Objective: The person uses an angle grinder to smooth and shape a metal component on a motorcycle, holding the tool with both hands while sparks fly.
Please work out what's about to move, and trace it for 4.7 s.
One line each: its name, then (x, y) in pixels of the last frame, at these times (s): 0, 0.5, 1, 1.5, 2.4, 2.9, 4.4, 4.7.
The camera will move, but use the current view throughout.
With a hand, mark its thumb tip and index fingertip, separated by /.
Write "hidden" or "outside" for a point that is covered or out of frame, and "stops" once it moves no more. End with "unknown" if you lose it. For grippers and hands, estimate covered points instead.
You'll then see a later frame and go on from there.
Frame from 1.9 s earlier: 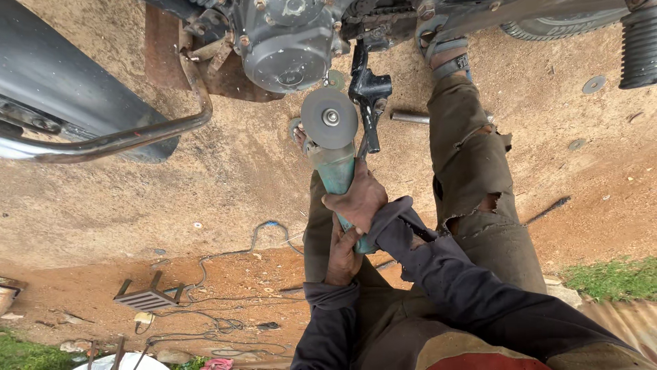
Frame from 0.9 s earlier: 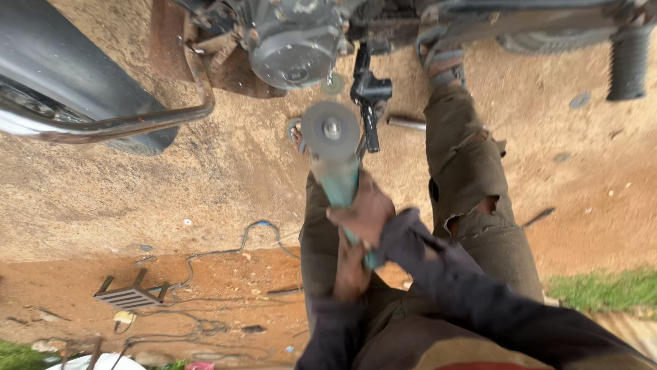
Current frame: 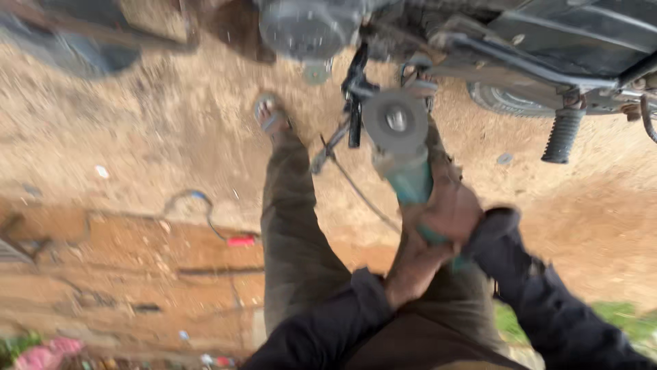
teal angle grinder: (409, 178) (412, 132) (418, 172) (428, 159) (412, 148) (400, 148) (410, 147) (411, 144)
left hand: (457, 248)/(437, 204) (481, 172)/(465, 154) (455, 244)/(444, 191) (484, 247)/(456, 195) (468, 227)/(440, 177) (452, 212)/(445, 178) (464, 210)/(445, 171) (460, 209)/(446, 170)
right hand: (416, 207)/(437, 148) (417, 165)/(421, 122) (416, 179)/(403, 174) (408, 193)/(426, 159) (399, 181)/(430, 130) (390, 182)/(417, 127) (392, 168)/(422, 116) (390, 163)/(421, 111)

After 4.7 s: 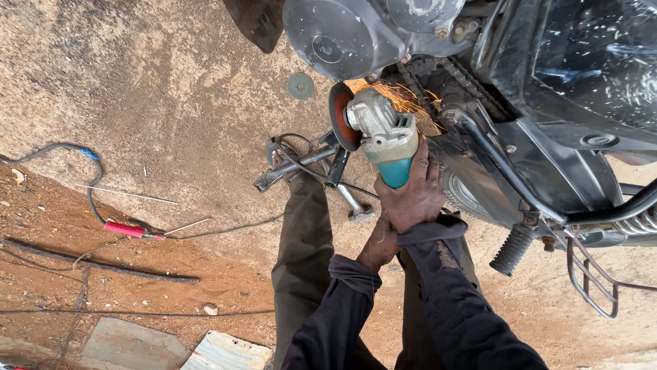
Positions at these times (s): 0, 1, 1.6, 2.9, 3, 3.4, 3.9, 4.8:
left hand: (421, 231)/(408, 194) (422, 230)/(410, 199) (423, 230)/(408, 196) (427, 227)/(418, 198) (428, 227)/(417, 197) (427, 226)/(417, 193) (423, 223)/(415, 194) (425, 216)/(414, 188)
right hand: (378, 177)/(426, 135) (380, 175)/(427, 130) (379, 174)/(426, 130) (378, 172)/(426, 131) (377, 171)/(425, 130) (378, 174)/(427, 125) (378, 164)/(425, 119) (382, 164)/(428, 118)

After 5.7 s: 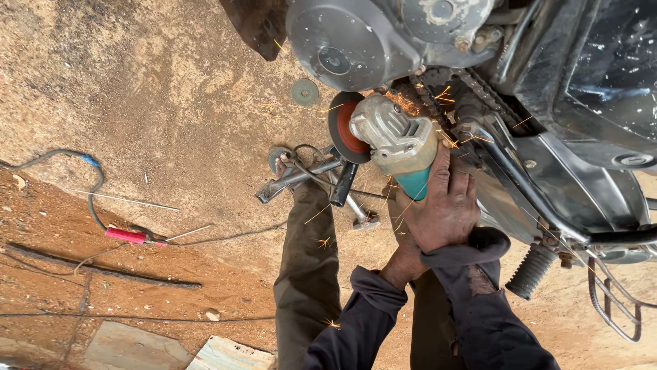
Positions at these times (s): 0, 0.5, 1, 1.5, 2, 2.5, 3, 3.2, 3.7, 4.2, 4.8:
teal angle grinder: (411, 175) (414, 168) (411, 163) (411, 156) (408, 158) (403, 156) (400, 153) (403, 152) (404, 149) (403, 150) (408, 158)
left hand: (449, 252)/(445, 213) (453, 247)/(453, 218) (450, 244)/(449, 215) (437, 245)/(431, 210) (441, 238)/(430, 199) (436, 237)/(419, 199) (430, 232)/(409, 195) (436, 231)/(415, 195) (436, 229)/(418, 197) (435, 227)/(418, 194) (442, 238)/(410, 191)
right hand: (400, 187)/(444, 142) (397, 181)/(445, 134) (394, 181)/(446, 129) (391, 169)/(449, 126) (392, 178)/(446, 127) (399, 173)/(448, 120) (402, 168)/(451, 115) (404, 170)/(450, 115) (408, 165)/(453, 110) (408, 166)/(453, 110) (406, 176)/(447, 125)

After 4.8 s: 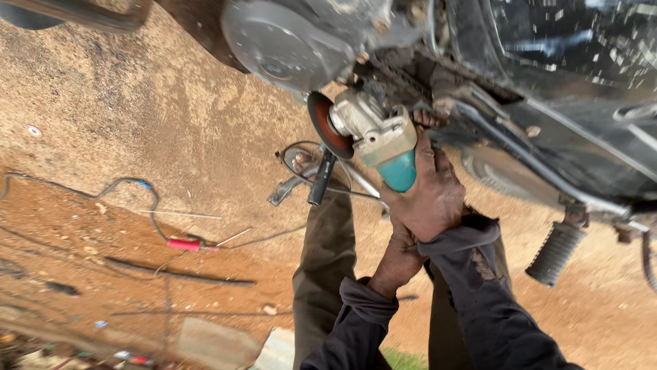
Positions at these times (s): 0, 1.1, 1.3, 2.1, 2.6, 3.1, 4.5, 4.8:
teal angle grinder: (394, 162) (218, 225) (215, 211) (195, 189) (189, 195) (194, 179) (321, 202) (354, 191)
left hand: (439, 243)/(407, 194) (217, 315)/(203, 253) (195, 291)/(202, 231) (153, 262)/(184, 215) (134, 285)/(162, 233) (187, 253)/(150, 209) (213, 173)/(219, 156) (228, 76)/(219, 46)
right hand: (385, 184)/(423, 129) (203, 236)/(220, 220) (207, 211)/(220, 205) (198, 181)/(199, 175) (177, 196)/(191, 185) (199, 172)/(190, 176) (313, 222)/(302, 193) (351, 204)/(344, 180)

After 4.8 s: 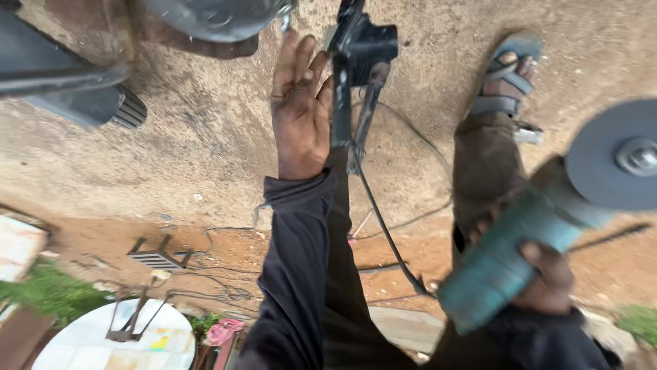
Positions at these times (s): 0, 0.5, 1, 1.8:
teal angle grinder: (536, 226) (550, 236) (549, 244) (555, 244)
left hand: (313, 74)/(299, 38) (331, 90)/(300, 38) (342, 75)/(301, 29) (337, 81)/(310, 44)
right hand: (531, 249)/(512, 207) (548, 259)/(517, 224) (555, 268)/(516, 233) (548, 269)/(513, 239)

